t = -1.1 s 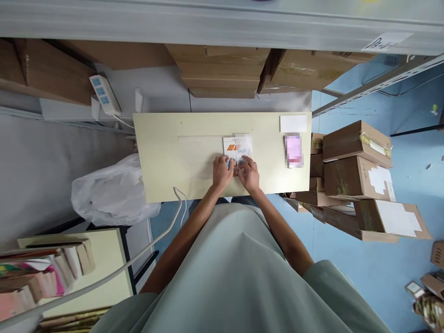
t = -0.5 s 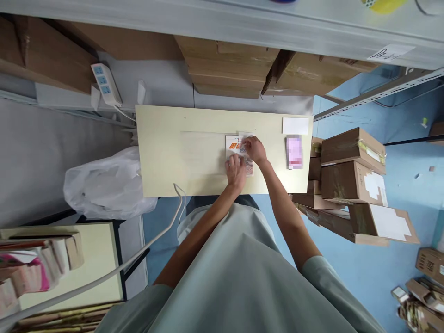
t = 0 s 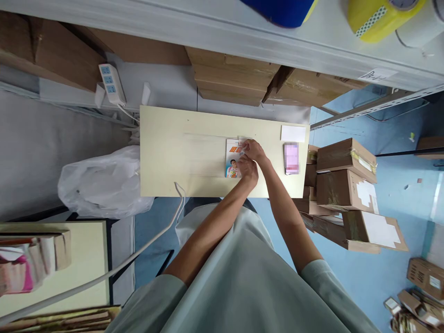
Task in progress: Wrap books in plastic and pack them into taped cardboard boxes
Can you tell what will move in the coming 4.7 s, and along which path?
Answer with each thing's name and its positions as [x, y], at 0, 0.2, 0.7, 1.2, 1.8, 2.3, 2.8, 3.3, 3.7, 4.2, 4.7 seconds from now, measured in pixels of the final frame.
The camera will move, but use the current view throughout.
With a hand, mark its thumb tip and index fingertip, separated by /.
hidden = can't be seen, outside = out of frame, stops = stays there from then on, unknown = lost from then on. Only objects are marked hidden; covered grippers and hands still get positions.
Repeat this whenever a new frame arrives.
small book with illustrated cover: [238, 157] [238, 157] [236, 157] [221, 158] [213, 156] [213, 155] [232, 157] [209, 159] [205, 160] [205, 160] [182, 147]
clear plastic wrapping sheet: [216, 155] [215, 156] [213, 153] [205, 155] [206, 155] [210, 155] [228, 156] [209, 158] [205, 160] [205, 160] [182, 147]
left hand: [256, 166]/[251, 161] [255, 168]/[254, 167] [240, 172]/[244, 167] [219, 177]/[217, 173] [204, 173]/[199, 171] [195, 161]/[203, 149] [218, 165]/[221, 154] [203, 162]/[204, 157] [189, 165]/[192, 158] [193, 174]/[192, 166] [167, 161]/[168, 152]
right hand: [247, 149]/[242, 148] [245, 148]/[242, 149] [249, 154]/[239, 152] [224, 150]/[222, 139] [210, 147]/[209, 135] [226, 163]/[230, 156] [244, 160]/[246, 159] [210, 169]/[213, 166] [221, 168]/[221, 164] [222, 172]/[219, 165] [199, 158]/[197, 151]

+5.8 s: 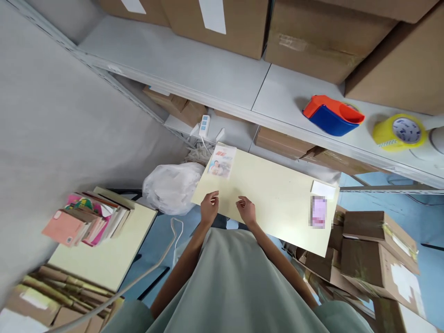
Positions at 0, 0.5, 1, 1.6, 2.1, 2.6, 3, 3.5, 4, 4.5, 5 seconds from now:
cardboard box with white labels: [28, 313] [28, 313] [28, 313] [28, 313] [45, 324] [72, 301] [95, 280] [184, 236] [253, 204] [263, 192] [271, 197]
left hand: [215, 197]/[219, 193] [214, 204]/[216, 200] [101, 294]/[109, 281] outside outside unknown
right hand: [238, 203]/[236, 198] [240, 219]/[238, 213] [179, 280]/[186, 266] outside/[130, 318] outside/[130, 323] outside [113, 310]/[134, 274] [221, 266]/[229, 244] [300, 236]/[302, 227] [307, 222]/[306, 213] [301, 225]/[298, 207]

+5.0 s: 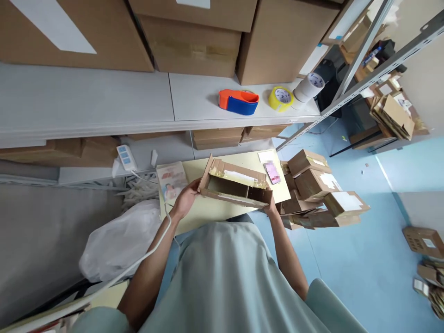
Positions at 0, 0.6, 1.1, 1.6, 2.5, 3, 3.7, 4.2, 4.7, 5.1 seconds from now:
cardboard box with white labels: [236, 183] [231, 176] [228, 179] [229, 177] [236, 187] [246, 184] [243, 184] [241, 182] [241, 180] [239, 179]
left hand: [199, 190]/[209, 181] [201, 180]/[202, 180] [208, 169]/[193, 170] [210, 171]/[195, 167] [211, 192]/[200, 180] [236, 200]/[230, 187] [244, 211]/[235, 193] [227, 193]/[213, 180] [226, 188]/[214, 176] [223, 186]/[221, 180]
right hand: [263, 185]/[256, 177] [264, 166]/[255, 162] [266, 167]/[266, 167] [269, 163]/[265, 162] [251, 178]/[240, 165] [255, 157]/[257, 160] [256, 152]/[253, 156] [264, 173]/[262, 172] [262, 171]/[261, 163] [258, 174]/[259, 165]

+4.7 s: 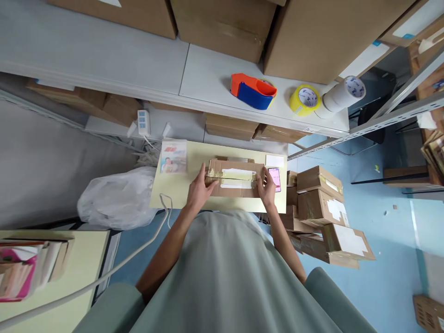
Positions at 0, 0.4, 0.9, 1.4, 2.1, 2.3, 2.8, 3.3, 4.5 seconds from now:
orange and blue tape dispenser: [253, 92] [253, 92] [253, 92] [253, 92] [250, 91] [246, 100] [229, 160] [223, 178] [271, 178]
left hand: [216, 181]/[208, 164] [213, 178]/[214, 171] [211, 179]/[214, 175] [209, 155]/[214, 153] [198, 125]/[204, 126] [188, 136]/[198, 135] [177, 166]/[181, 155] [171, 191]/[171, 189] [241, 191]/[246, 189]
right hand: [258, 175]/[262, 167] [255, 177]/[260, 169] [254, 179]/[260, 170] [256, 151]/[267, 136] [245, 100]/[256, 88] [238, 110]/[250, 99] [222, 173]/[230, 163] [219, 187]/[217, 180] [275, 183]/[272, 178]

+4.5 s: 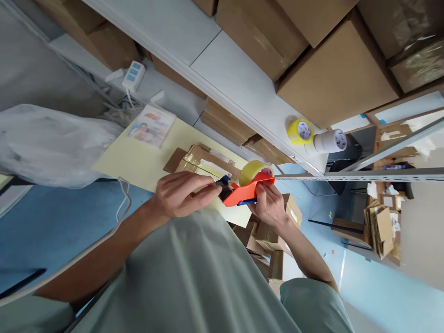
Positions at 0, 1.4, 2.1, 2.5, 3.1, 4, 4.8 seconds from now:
orange and blue tape dispenser: [247, 188] [209, 179] [196, 167] [189, 163] [213, 171] [238, 190] [237, 194]
left hand: [212, 189]/[218, 189] [153, 147]/[159, 151] [183, 156]/[182, 160] unknown
right hand: [249, 194]/[247, 188] [194, 178]/[220, 188] [177, 161]/[205, 175] [168, 157]/[199, 173] [200, 166]/[223, 179] [231, 189]/[242, 197] [233, 193]/[243, 202]

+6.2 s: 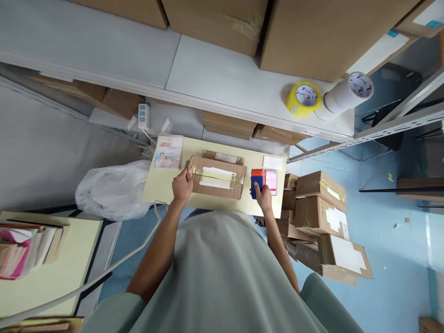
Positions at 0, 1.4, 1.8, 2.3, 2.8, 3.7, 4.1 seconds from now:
orange and blue tape dispenser: [258, 182] [255, 91] stops
left hand: [189, 172]/[193, 174] [189, 120]/[198, 108] [179, 162]/[181, 157] [202, 173]/[191, 173] [189, 172]/[191, 178] [190, 190]/[196, 188] [195, 168]/[198, 160]
right hand: [250, 182]/[253, 188] [252, 100]/[256, 91] [242, 152]/[255, 143] [228, 179]/[242, 176] unknown

